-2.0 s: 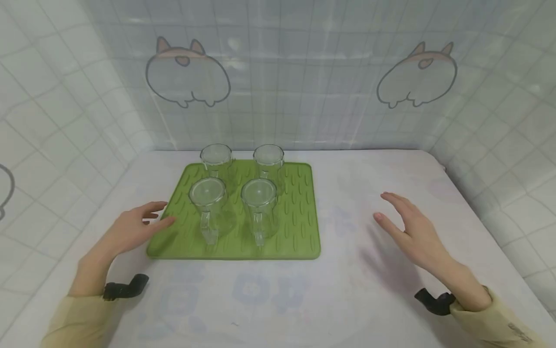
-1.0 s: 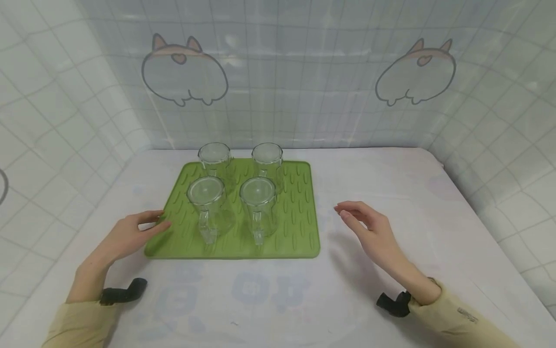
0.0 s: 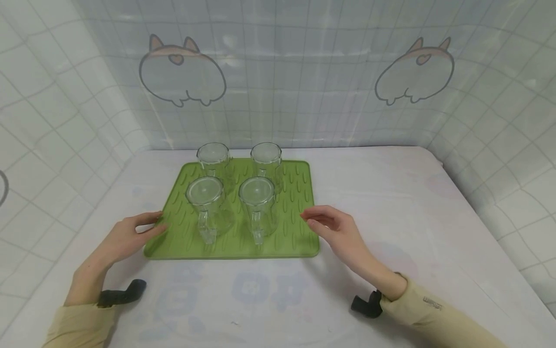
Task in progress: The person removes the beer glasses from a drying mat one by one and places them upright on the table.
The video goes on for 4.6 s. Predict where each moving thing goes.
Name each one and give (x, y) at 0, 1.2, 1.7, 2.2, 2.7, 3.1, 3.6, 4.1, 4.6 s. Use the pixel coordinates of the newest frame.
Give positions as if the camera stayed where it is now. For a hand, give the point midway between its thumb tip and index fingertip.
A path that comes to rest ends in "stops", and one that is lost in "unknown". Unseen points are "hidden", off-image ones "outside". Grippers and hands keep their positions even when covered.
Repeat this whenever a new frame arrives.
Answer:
right hand: (299, 219) (267, 223) (253, 226) (245, 226) (242, 225) (242, 224) (243, 224) (245, 226) (252, 226)

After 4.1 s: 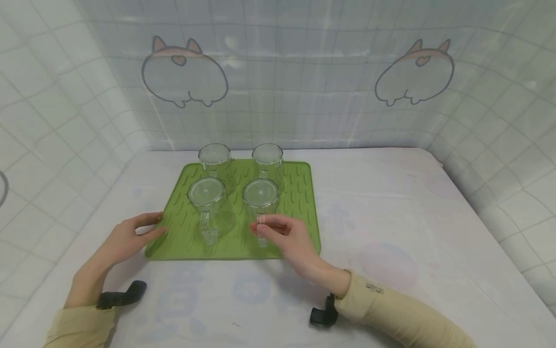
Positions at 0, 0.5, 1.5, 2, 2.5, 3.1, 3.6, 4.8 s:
clear glass beer mug: (262, 209) (267, 210) (276, 208) (284, 207) (292, 207) (297, 207) (303, 207) (311, 204)
right hand: (246, 227) (253, 227) (261, 227) (269, 227) (278, 226) (285, 227) (291, 228) (298, 229)

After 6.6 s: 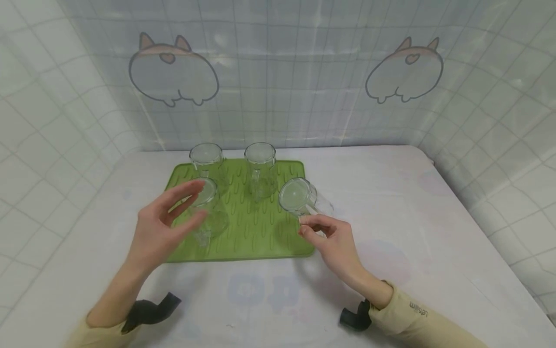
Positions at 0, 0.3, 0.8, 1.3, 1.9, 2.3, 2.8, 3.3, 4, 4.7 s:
clear glass beer mug: (306, 201) (306, 201) (307, 202) (304, 203) (302, 205) (300, 209) (299, 213) stops
left hand: (191, 201) (217, 207) (242, 215) (256, 214) (266, 217) (268, 216) (268, 215) (269, 216) (268, 216) (263, 213)
right hand: (293, 229) (292, 229) (293, 231) (291, 233) (289, 236) (286, 241) (284, 246) (283, 250) (281, 251) (279, 245)

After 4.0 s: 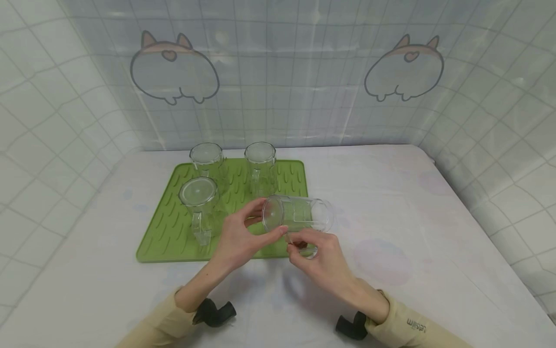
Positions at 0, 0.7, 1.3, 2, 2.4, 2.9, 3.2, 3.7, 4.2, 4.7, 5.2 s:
clear glass beer mug: (297, 214) (296, 211) (294, 208) (292, 204) (291, 201) (291, 200) (292, 200) (295, 200) (296, 199) stops
left hand: (268, 215) (263, 212) (260, 210) (257, 206) (255, 204) (255, 204) (256, 207) (261, 212) (265, 215) (270, 220) (273, 226)
right hand: (281, 249) (279, 243) (295, 234) (311, 228) (311, 228) (308, 234) (309, 231) (314, 227) (317, 223) (320, 219) (321, 219)

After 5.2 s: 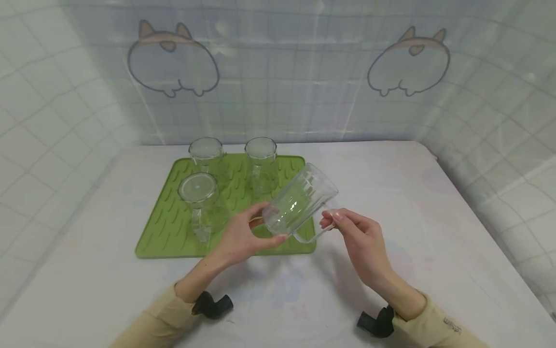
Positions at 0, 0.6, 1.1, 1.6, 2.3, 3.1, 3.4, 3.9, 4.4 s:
clear glass beer mug: (299, 201) (299, 205) (299, 209) (301, 209) (327, 194) (361, 183) (373, 180) (392, 178) (404, 176)
left hand: (274, 224) (276, 230) (276, 233) (274, 233) (240, 224) (132, 198) (128, 200) stops
right hand: (322, 218) (319, 222) (314, 229) (313, 231) (333, 216) (365, 198) (376, 194) (395, 189) (407, 185)

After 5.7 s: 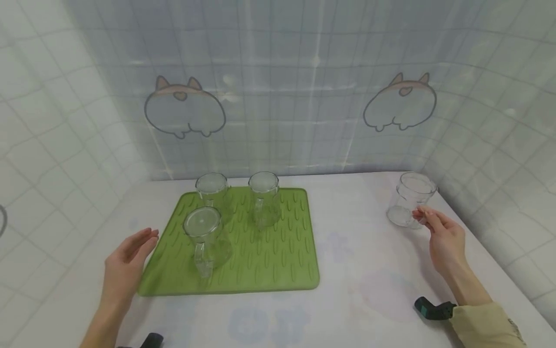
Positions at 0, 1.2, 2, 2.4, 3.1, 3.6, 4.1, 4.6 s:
left hand: (142, 233) (144, 232) (146, 234) (150, 235) (143, 242) stops
right hand: (416, 209) (422, 205) (428, 203) (435, 202) (369, 196) (317, 196) (286, 200) (265, 208)

